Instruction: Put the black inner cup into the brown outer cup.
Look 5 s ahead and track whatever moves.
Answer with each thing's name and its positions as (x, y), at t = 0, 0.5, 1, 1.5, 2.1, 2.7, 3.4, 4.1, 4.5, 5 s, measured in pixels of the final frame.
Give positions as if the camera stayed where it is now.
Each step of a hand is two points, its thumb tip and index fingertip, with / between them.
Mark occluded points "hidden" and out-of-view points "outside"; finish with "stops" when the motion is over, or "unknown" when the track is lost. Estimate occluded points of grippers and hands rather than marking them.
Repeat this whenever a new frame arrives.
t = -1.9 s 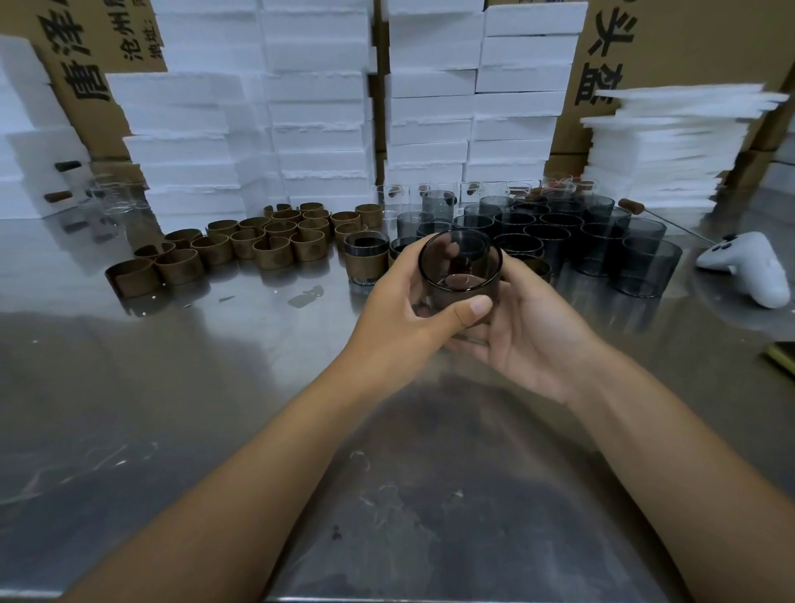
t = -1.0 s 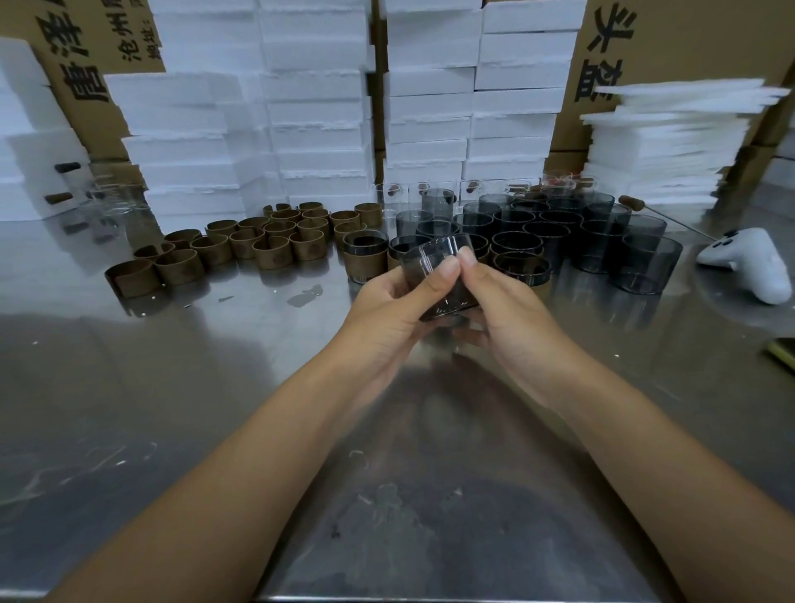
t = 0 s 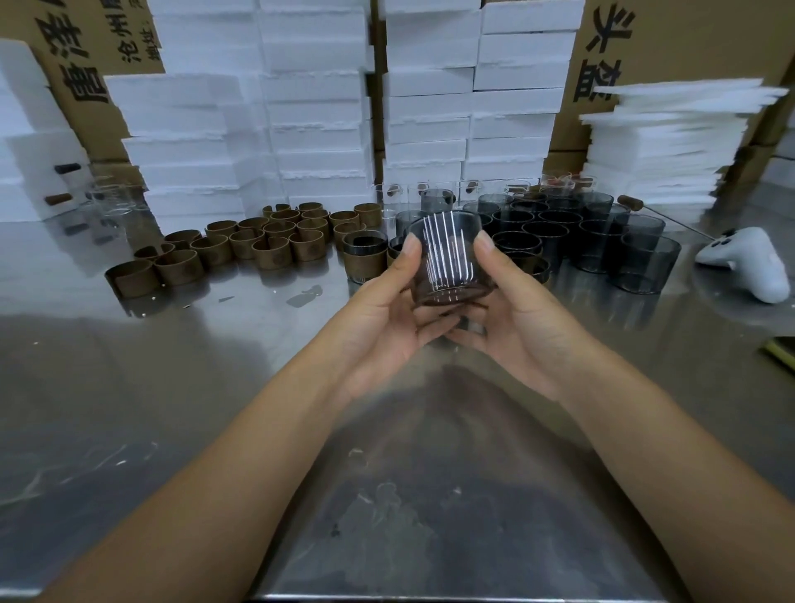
left hand: (420, 239)/(461, 247) (442, 263)/(446, 267) (436, 267)/(451, 260) (430, 259)/(457, 262) (446, 271)/(448, 262) (429, 251)/(454, 254) (439, 267)/(456, 262) (441, 246)/(442, 220) (452, 279)/(449, 268) (453, 270)/(445, 266)
right hand: (471, 243)/(424, 252) (461, 258)/(452, 236) (469, 252)/(452, 224) (481, 237)/(442, 255) (459, 260)/(436, 258) (482, 236)/(442, 252) (476, 251)/(447, 242) (482, 235)/(453, 252) (484, 229)/(441, 285) (458, 268)/(439, 264)

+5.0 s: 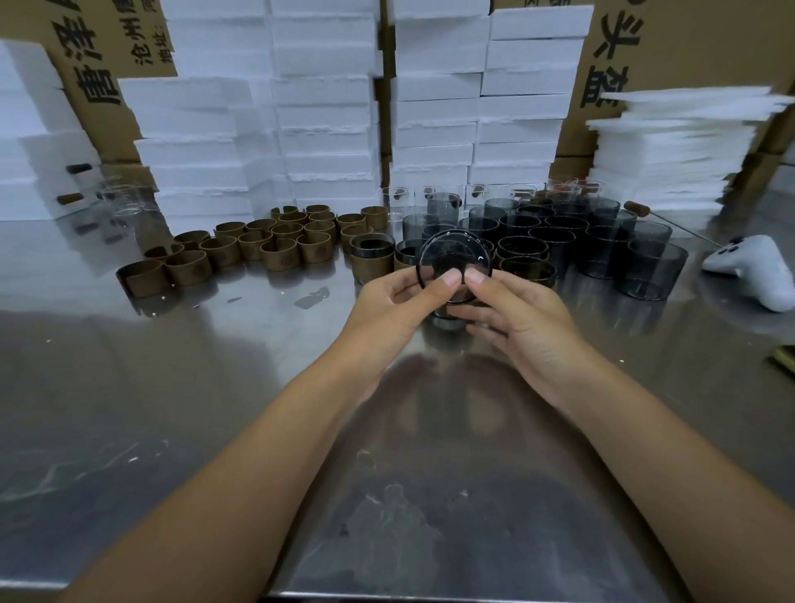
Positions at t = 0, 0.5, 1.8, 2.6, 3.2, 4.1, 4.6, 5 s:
smoky black inner cup: (455, 265) (479, 251) (452, 269) (470, 279) (473, 286) (486, 271) (479, 269) (478, 272)
brown outer cup sleeve: (280, 255) (280, 255) (397, 217) (457, 239) (471, 259) (490, 254) (483, 256) (483, 259)
left hand: (462, 276)/(453, 271) (378, 240)/(390, 246) (432, 210)/(420, 232) (482, 255)/(441, 210) (505, 278)/(462, 223) (486, 254)/(480, 245) (462, 258)/(459, 235) (455, 252)/(457, 244)
right hand: (467, 274)/(448, 269) (504, 254)/(474, 265) (465, 276)/(445, 280) (491, 254)/(458, 262) (514, 235)/(452, 250) (499, 246)/(477, 246) (494, 248)/(467, 246) (500, 252)/(469, 251)

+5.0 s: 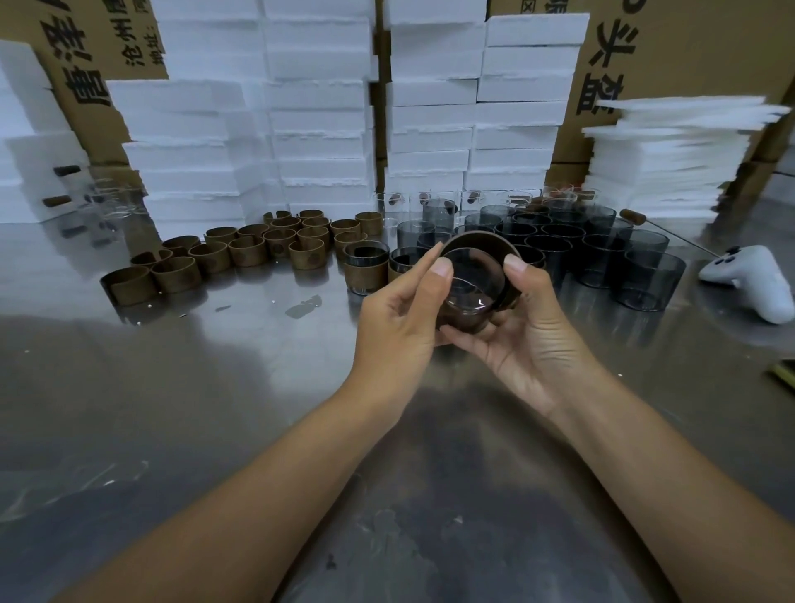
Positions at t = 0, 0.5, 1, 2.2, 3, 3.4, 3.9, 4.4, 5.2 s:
smoky black inner cup: (473, 283) (469, 274) (464, 280) (456, 282) (372, 291) (387, 305) (390, 293) stops
brown outer cup sleeve: (478, 272) (471, 268) (463, 279) (456, 285) (372, 298) (387, 311) (390, 301) (396, 305) (396, 305)
smoky black inner cup: (549, 259) (549, 259) (549, 259) (549, 259) (549, 259) (549, 259) (549, 259) (549, 259) (599, 276)
left hand: (450, 265)/(452, 254) (445, 264)/(445, 256) (441, 294)/(455, 290) (439, 287)/(449, 276) (390, 294)/(355, 261) (401, 318)/(369, 275) (402, 305)/(366, 271) (435, 289)/(449, 285) (413, 293)/(427, 276)
right hand: (496, 264)/(464, 261) (509, 246)/(452, 261) (506, 248)/(456, 262) (470, 274)/(468, 243) (485, 272)/(483, 247) (484, 272)/(478, 253) (543, 271)/(546, 251) (586, 275)/(573, 236) (558, 285)/(619, 257)

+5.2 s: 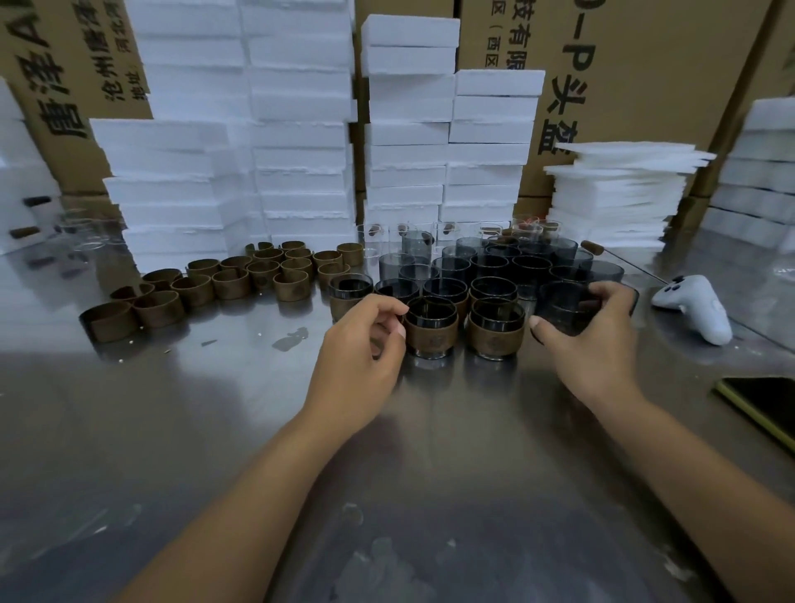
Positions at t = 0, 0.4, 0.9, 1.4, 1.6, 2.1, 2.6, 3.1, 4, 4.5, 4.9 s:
smoky black inner cup: (565, 307) (432, 304) (452, 334) (448, 330) (445, 332) (434, 339) (440, 344) (459, 338) (441, 345) (446, 346) (449, 341)
left hand: (400, 327)/(414, 313) (380, 309)/(397, 307) (409, 314)/(426, 289) (429, 328)/(437, 302) (415, 322)/(423, 292) (422, 318)/(423, 284) (447, 328)/(462, 305) (437, 325)/(456, 310) (449, 331)/(468, 309) (424, 309)/(441, 303) (436, 323)/(428, 298)
right hand: (530, 315)/(581, 290) (390, 312)/(425, 285) (418, 325)/(445, 310) (415, 329)/(446, 303) (412, 330)/(443, 305) (394, 351)/(421, 318) (401, 360)/(417, 318) (417, 335)/(446, 313) (400, 359)/(408, 322) (406, 345)/(430, 321) (413, 336)/(437, 314)

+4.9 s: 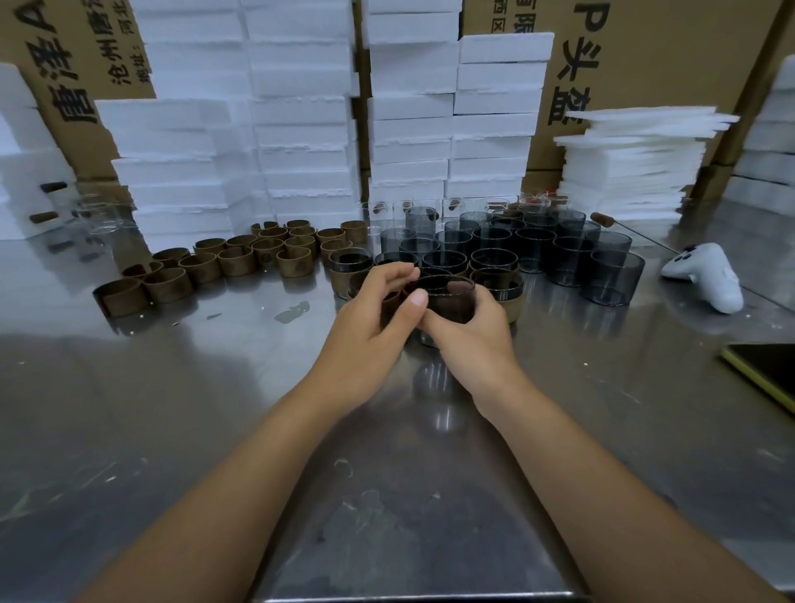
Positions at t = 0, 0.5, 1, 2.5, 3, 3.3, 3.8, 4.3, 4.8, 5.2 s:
smoky black inner cup: (442, 308) (417, 305) (411, 296) (419, 286) (425, 288) (423, 288) (414, 283) (417, 291) (403, 299) (411, 295)
left hand: (426, 287)/(420, 264) (430, 304)/(420, 280) (429, 298)/(403, 262) (435, 309)/(411, 250) (438, 313)/(417, 254) (433, 299)/(420, 258) (426, 291)/(413, 251) (433, 305)/(413, 255) (404, 269)/(423, 281) (420, 288)/(426, 281)
right hand: (406, 303)/(431, 282) (387, 328)/(409, 279) (443, 297)/(430, 297) (443, 279)/(406, 316) (446, 283)/(423, 289) (449, 268)/(407, 279) (450, 268)/(377, 319) (443, 283)/(411, 307) (404, 273)/(386, 289) (412, 270)/(391, 287)

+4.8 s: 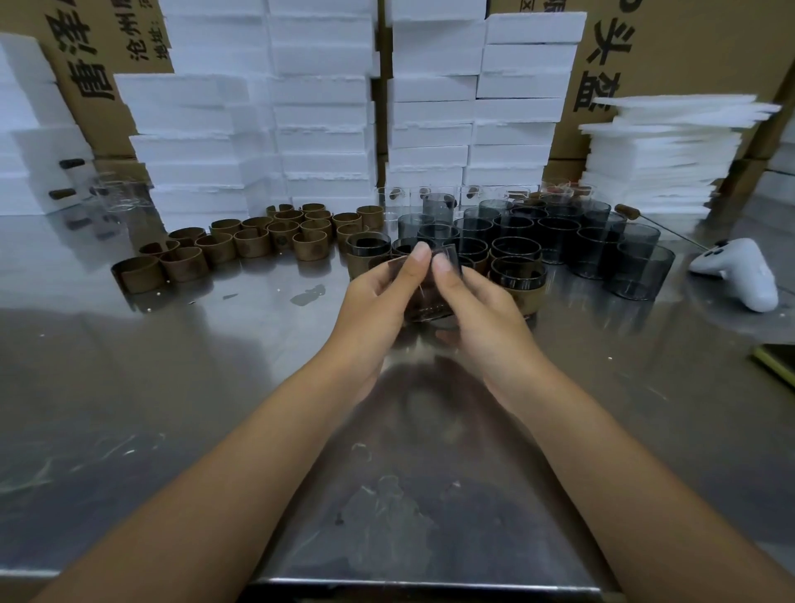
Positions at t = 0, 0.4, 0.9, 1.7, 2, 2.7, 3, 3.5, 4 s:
smoky black inner cup: (426, 283) (434, 279) (439, 264) (441, 276) (443, 270) (443, 266) (446, 271) (445, 260) (448, 270)
left hand: (430, 251)/(447, 266) (446, 272)/(450, 266) (424, 255)/(453, 263) (439, 267)/(443, 272) (429, 263)/(454, 276) (415, 255)/(435, 263) (440, 268)/(450, 277) (427, 251)/(455, 266) (436, 272)/(448, 269)
right hand: (429, 256)/(408, 273) (436, 253)/(413, 271) (461, 244)/(433, 261) (435, 264)/(427, 268) (450, 259)/(431, 265) (452, 248)/(450, 253) (438, 255)/(426, 269) (460, 244)/(445, 250) (447, 255)/(448, 234)

